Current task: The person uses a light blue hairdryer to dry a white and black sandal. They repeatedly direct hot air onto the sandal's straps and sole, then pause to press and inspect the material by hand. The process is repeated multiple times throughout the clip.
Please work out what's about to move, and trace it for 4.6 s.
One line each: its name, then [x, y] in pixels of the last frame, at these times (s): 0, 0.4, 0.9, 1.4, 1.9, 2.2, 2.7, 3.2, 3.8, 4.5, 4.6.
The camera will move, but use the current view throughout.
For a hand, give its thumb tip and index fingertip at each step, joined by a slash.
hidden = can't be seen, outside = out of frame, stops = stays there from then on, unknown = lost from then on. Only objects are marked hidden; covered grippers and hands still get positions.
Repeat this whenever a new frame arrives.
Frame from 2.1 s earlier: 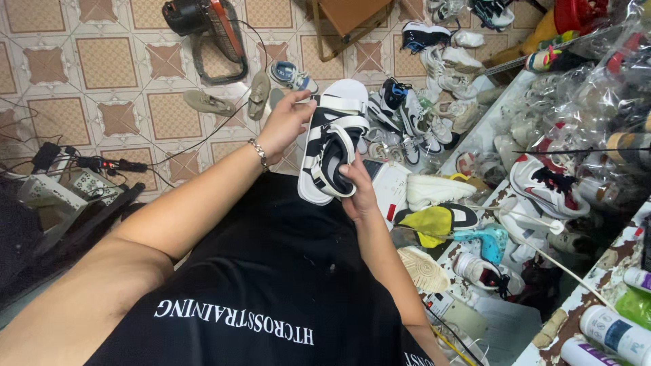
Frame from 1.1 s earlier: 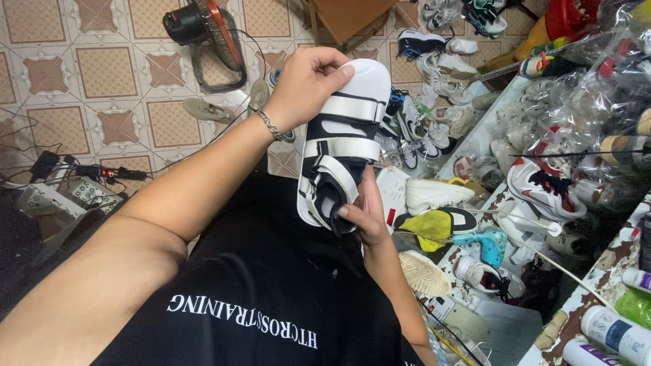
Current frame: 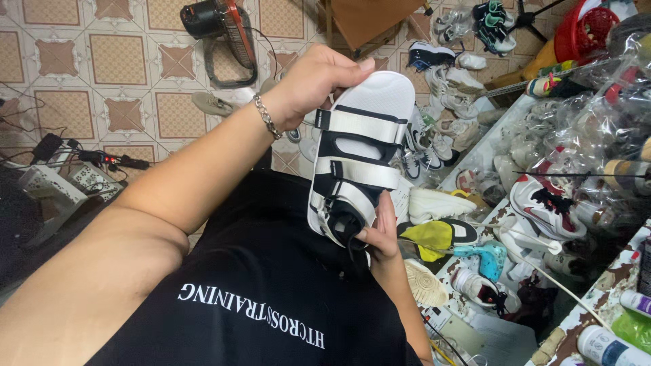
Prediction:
white and black sandal: [360, 158] [364, 158] [364, 159] [365, 160] [363, 159] [360, 157] [362, 156] [384, 178] [382, 182] stops
left hand: [375, 65]/[364, 93] [370, 70]/[376, 99] [377, 82]/[374, 104] [374, 78]/[357, 108] [370, 87]/[380, 97] [379, 79]/[343, 104] [369, 68]/[336, 97] [407, 102]/[407, 135] [406, 127]/[422, 116] [400, 133]/[418, 131] [402, 134]/[420, 134]
right hand: [357, 232]/[363, 176] [361, 230]/[368, 175] [358, 231]/[367, 178] [357, 233]/[366, 180] [355, 230]/[364, 176] [354, 233]/[362, 180] [365, 213]/[363, 180] [440, 143]/[463, 125] [417, 139]/[439, 121] [424, 141]/[443, 126] [426, 141]/[450, 123]

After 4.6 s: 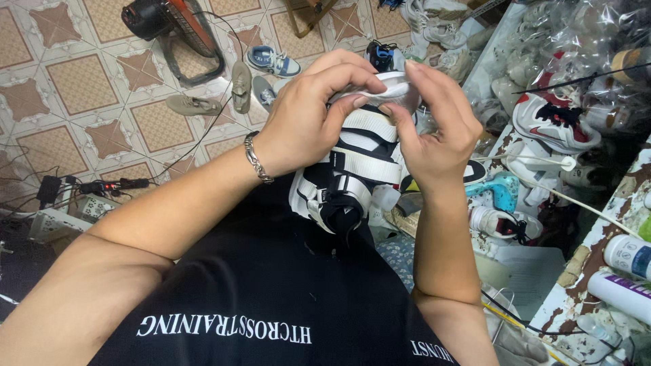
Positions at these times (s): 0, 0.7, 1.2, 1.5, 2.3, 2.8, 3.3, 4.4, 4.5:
white and black sandal: [354, 155] [353, 158] [351, 157] [349, 160] [350, 161] [349, 165] [353, 167] [367, 171] [366, 172]
left hand: [361, 95]/[380, 90] [373, 120]/[372, 97] [371, 103]/[378, 101] [368, 109]/[374, 105] [367, 107]/[389, 94] [372, 113]/[380, 108] [378, 112]/[383, 109] [396, 122]/[402, 118] [396, 123]/[402, 119]
right hand: [390, 96]/[409, 68] [394, 108]/[402, 106] [384, 104]/[396, 79] [372, 111]/[384, 89] [386, 103]/[390, 106] [375, 113]/[386, 113] [382, 118]/[399, 107] [407, 127]/[411, 126] [407, 127]/[409, 126]

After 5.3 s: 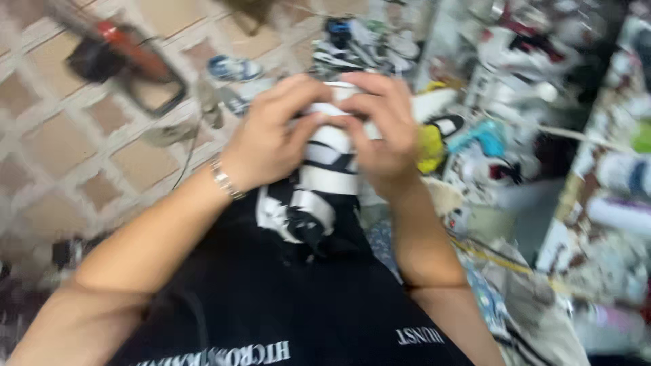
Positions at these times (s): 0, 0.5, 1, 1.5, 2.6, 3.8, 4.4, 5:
white and black sandal: [323, 169] [355, 167] [377, 175] [350, 179] [333, 157] [312, 149] [308, 153] [302, 154]
light blue hairdryer: [482, 136] [482, 136] [482, 136] [482, 136] [482, 136] [467, 146] [419, 132] [413, 134]
left hand: [323, 109]/[335, 103] [354, 115]/[361, 114] [393, 125]/[405, 123] [366, 126]/[377, 121] [327, 106]/[325, 101] [313, 90]/[318, 82] [322, 92]/[331, 83] [312, 90]/[321, 82]
right hand: [332, 110]/[342, 109] [379, 114]/[373, 116] [411, 127]/[414, 122] [391, 117]/[384, 126] [455, 117]/[461, 115] [458, 171]/[449, 169] [408, 170]/[419, 145] [406, 178]/[411, 151]

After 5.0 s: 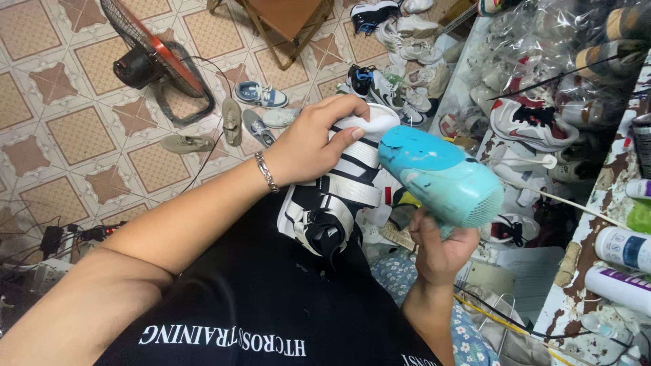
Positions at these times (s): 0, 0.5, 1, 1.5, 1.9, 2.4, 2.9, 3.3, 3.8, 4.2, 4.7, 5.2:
light blue hairdryer: [440, 178] [446, 179] [453, 179] [454, 185] [462, 194] [464, 194] [468, 199] [469, 205] [460, 200] [465, 198] stops
left hand: [360, 125]/[368, 120] [361, 126]/[369, 121] [375, 144]/[378, 126] [366, 132]/[370, 122] [366, 130]/[371, 123] [367, 131]/[371, 124] [364, 129]/[368, 122] [364, 130]/[369, 122] [364, 130]/[368, 123] [364, 131]/[369, 123] [364, 133]/[368, 123] [371, 168]/[372, 126]
right hand: [428, 217]/[434, 193] [433, 215]/[438, 193] [438, 218]/[448, 193] [438, 223]/[449, 192] [443, 231]/[463, 205] [446, 232]/[463, 207] [451, 239]/[464, 213] [459, 246]/[474, 221] [449, 243]/[465, 219] [457, 238]/[472, 214] [456, 239]/[472, 215] [456, 236]/[475, 207]

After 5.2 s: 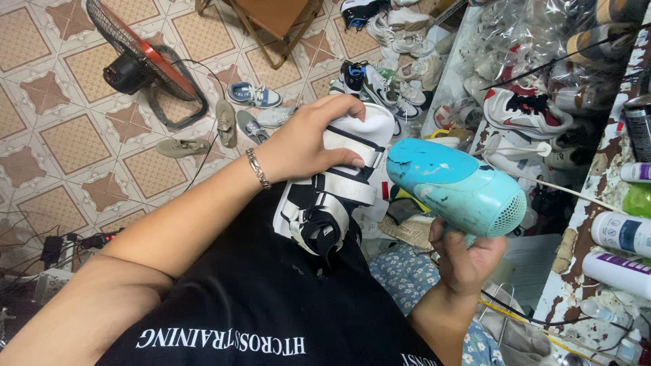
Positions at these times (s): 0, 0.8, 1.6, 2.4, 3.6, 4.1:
light blue hairdryer: [457, 189] [455, 189] [455, 191] [472, 173] [403, 94] [403, 96]
left hand: [363, 163]/[363, 121] [358, 130]/[359, 118] [358, 125]/[360, 122] [359, 127]/[360, 120] [373, 145]/[375, 130] [369, 143]/[375, 136]
right hand: [452, 228]/[470, 198] [452, 227]/[466, 202] [449, 232]/[463, 210] [464, 211]/[465, 197] [383, 140]/[401, 137] [381, 145]/[398, 138]

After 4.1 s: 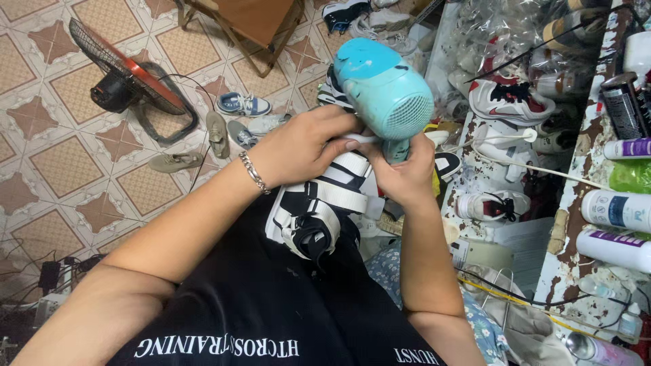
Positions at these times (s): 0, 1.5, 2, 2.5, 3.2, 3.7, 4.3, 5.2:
light blue hairdryer: [386, 93] [448, 89] [440, 86] [438, 84] [429, 87] [429, 87] [424, 92] [423, 93]
left hand: [356, 141]/[361, 133] [367, 142]/[373, 133] [364, 145]/[374, 117] [362, 134]/[368, 123] [362, 149]/[361, 128] [361, 141]/[360, 130] [361, 138]/[364, 131] [351, 132]/[357, 129]
right hand: [368, 142]/[384, 134] [374, 143]/[410, 126] [371, 135]/[405, 125] [373, 139]/[401, 127] [377, 136]/[400, 130] [376, 136]/[398, 132] [374, 142]/[397, 136] [369, 139]/[391, 138]

